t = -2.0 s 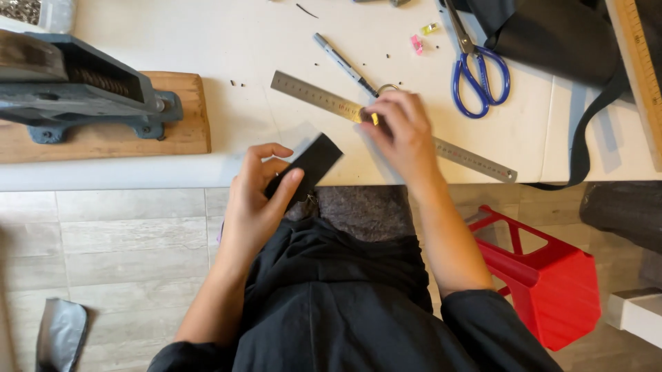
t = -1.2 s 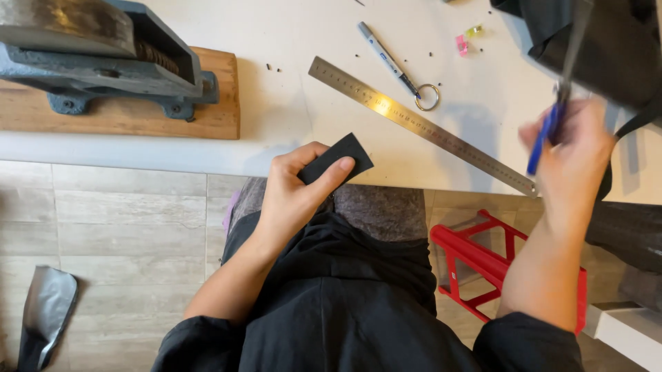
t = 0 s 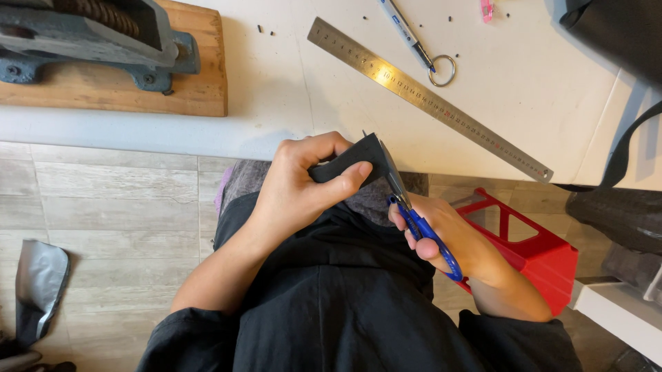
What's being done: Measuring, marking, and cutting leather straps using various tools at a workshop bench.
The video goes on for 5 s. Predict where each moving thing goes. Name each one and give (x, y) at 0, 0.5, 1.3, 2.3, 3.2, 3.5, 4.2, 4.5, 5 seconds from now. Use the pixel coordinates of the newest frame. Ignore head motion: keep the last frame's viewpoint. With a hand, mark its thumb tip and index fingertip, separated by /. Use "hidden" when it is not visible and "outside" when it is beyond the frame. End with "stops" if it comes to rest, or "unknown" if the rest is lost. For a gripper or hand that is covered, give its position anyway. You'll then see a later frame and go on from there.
black leather strap: (345, 163) (348, 164) (351, 166) (356, 167) (355, 169) (355, 169) (357, 167) (357, 167) (343, 146)
blue-handled scissors: (408, 210) (409, 209) (407, 208) (410, 208) (403, 204) (402, 202) (402, 199) (401, 199) (544, 105)
left hand: (365, 165)/(355, 176) (366, 167)/(356, 179) (369, 173)/(359, 180) (375, 173)/(363, 181) (372, 174)/(361, 182) (374, 174)/(362, 181) (374, 172)/(364, 180) (375, 171)/(364, 181) (350, 136)/(345, 156)
right hand: (432, 252)/(402, 226) (431, 253)/(398, 226) (414, 249)/(405, 227) (401, 238)/(408, 232) (403, 248)/(398, 229) (400, 242)/(398, 228) (388, 230)/(400, 225) (387, 228)/(397, 224) (506, 132)/(516, 138)

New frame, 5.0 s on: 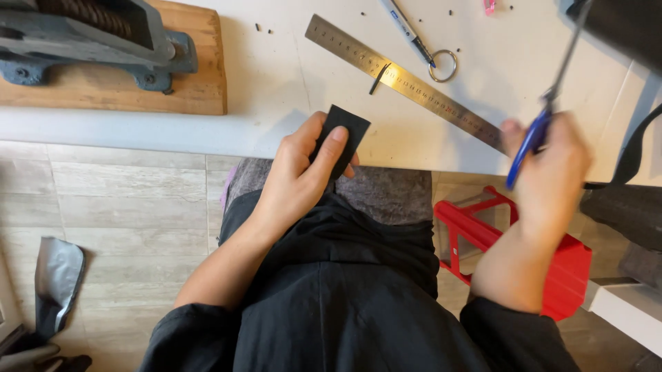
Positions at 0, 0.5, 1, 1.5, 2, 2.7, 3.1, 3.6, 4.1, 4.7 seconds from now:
black leather strap: (340, 145) (345, 159) (340, 189) (339, 168) (334, 163) (338, 162) (339, 164) (342, 163) (340, 161) (339, 156)
blue-handled scissors: (548, 101) (571, 64) (560, 41) stops
steel ruler: (426, 98) (426, 98) (426, 98) (426, 98) (424, 100) (371, 135) (365, 153) (362, 155) (438, 127) (416, 110)
left hand: (346, 134)/(343, 155) (340, 140)/(352, 111) (338, 149)/(348, 102) (351, 152)/(346, 123) (347, 150)/(348, 132) (345, 141)/(345, 123) (348, 141)/(343, 118) (347, 141)/(342, 116) (351, 148)/(343, 137) (349, 139)/(345, 134)
right hand: (510, 129)/(521, 135) (547, 102)/(578, 92) (336, 256)/(315, 245) (340, 211)/(360, 214) (433, 112)/(452, 95) (382, 161)/(388, 126) (372, 184)/(375, 148) (368, 189)/(370, 153) (433, 139)/(434, 120) (404, 125)/(398, 104)

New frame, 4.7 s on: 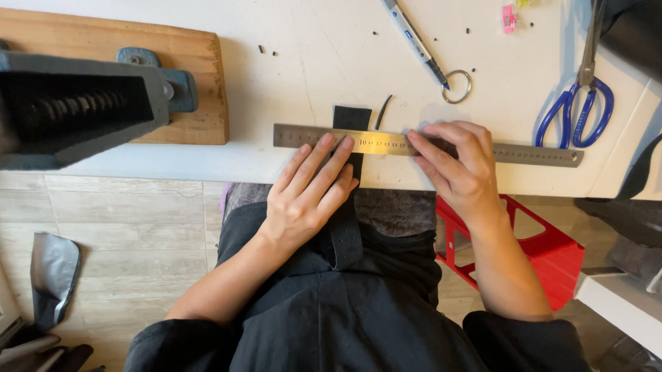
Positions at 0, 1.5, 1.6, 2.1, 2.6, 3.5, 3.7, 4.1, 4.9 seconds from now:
steel ruler: (427, 146) (412, 125) (413, 134) (401, 149) stops
right hand: (413, 155)/(407, 133) (405, 138)/(403, 118) (404, 140)/(403, 119) (388, 153)/(387, 135) stops

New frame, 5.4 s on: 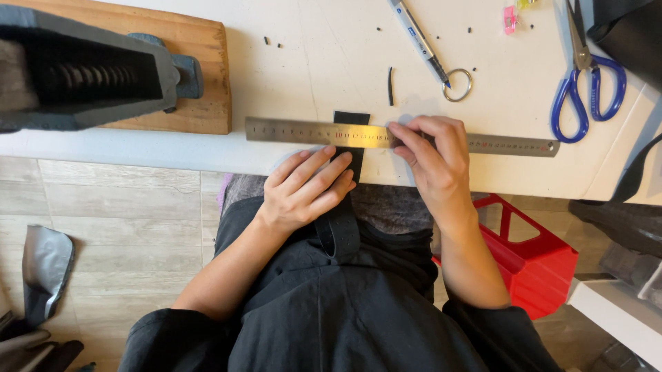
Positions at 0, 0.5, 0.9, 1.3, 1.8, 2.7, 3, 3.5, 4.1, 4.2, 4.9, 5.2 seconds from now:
black leather strap: (344, 191) (344, 193) (343, 193) (343, 195) (342, 195) (340, 196) (340, 197) (340, 197) (339, 198) (338, 199) (336, 206) (334, 204)
steel ruler: (402, 137) (401, 128) (401, 140) (401, 138) (401, 141) (398, 142) (398, 142) (398, 141) (397, 142) (397, 142) (396, 149) (396, 149)
silver marking pen: (421, 41) (421, 41) (421, 41) (421, 41) (421, 41) (421, 41) (421, 41) (421, 41) (421, 41) (421, 41) (418, 35) (452, 117)
left hand: (354, 174)/(352, 176) (353, 174)/(352, 175) (352, 177)/(353, 180) (351, 175)/(354, 175) (346, 176)/(351, 178) (342, 177)/(352, 178) (343, 179)/(349, 180) (343, 177)/(341, 168) (340, 177)/(340, 169) (341, 177)/(339, 170) (348, 185)/(332, 167) (346, 183)/(330, 155)
right hand: (394, 142)/(394, 121) (396, 132)/(392, 110) (391, 145)/(390, 124) (391, 144)/(388, 124) (364, 157)/(373, 120) (357, 141)/(359, 123) (356, 140)/(358, 124) (356, 140)/(360, 124) (357, 141)/(361, 125) (355, 142)/(359, 125) (424, 61)/(426, 29) (423, 100)/(428, 91)

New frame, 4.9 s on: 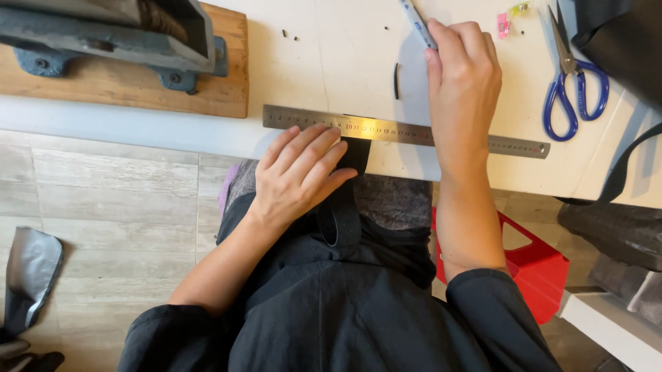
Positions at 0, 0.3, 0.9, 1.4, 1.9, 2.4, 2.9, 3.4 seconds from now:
steel ruler: (405, 132) (405, 132) (405, 132) (405, 132) (405, 132) (413, 133) (411, 183) (387, 200)
silver marking pen: (423, 31) (458, 100) (397, 164) (403, 166) (446, 171) (459, 126) (443, 198) (411, 208)
right hand: (429, 55)/(432, 23) (432, 82)/(436, 76) (363, 148)/(371, 145) (371, 151)/(378, 148) (425, 155)/(411, 135) (418, 136)/(428, 134) (417, 192)/(430, 177) (383, 207)/(385, 189)

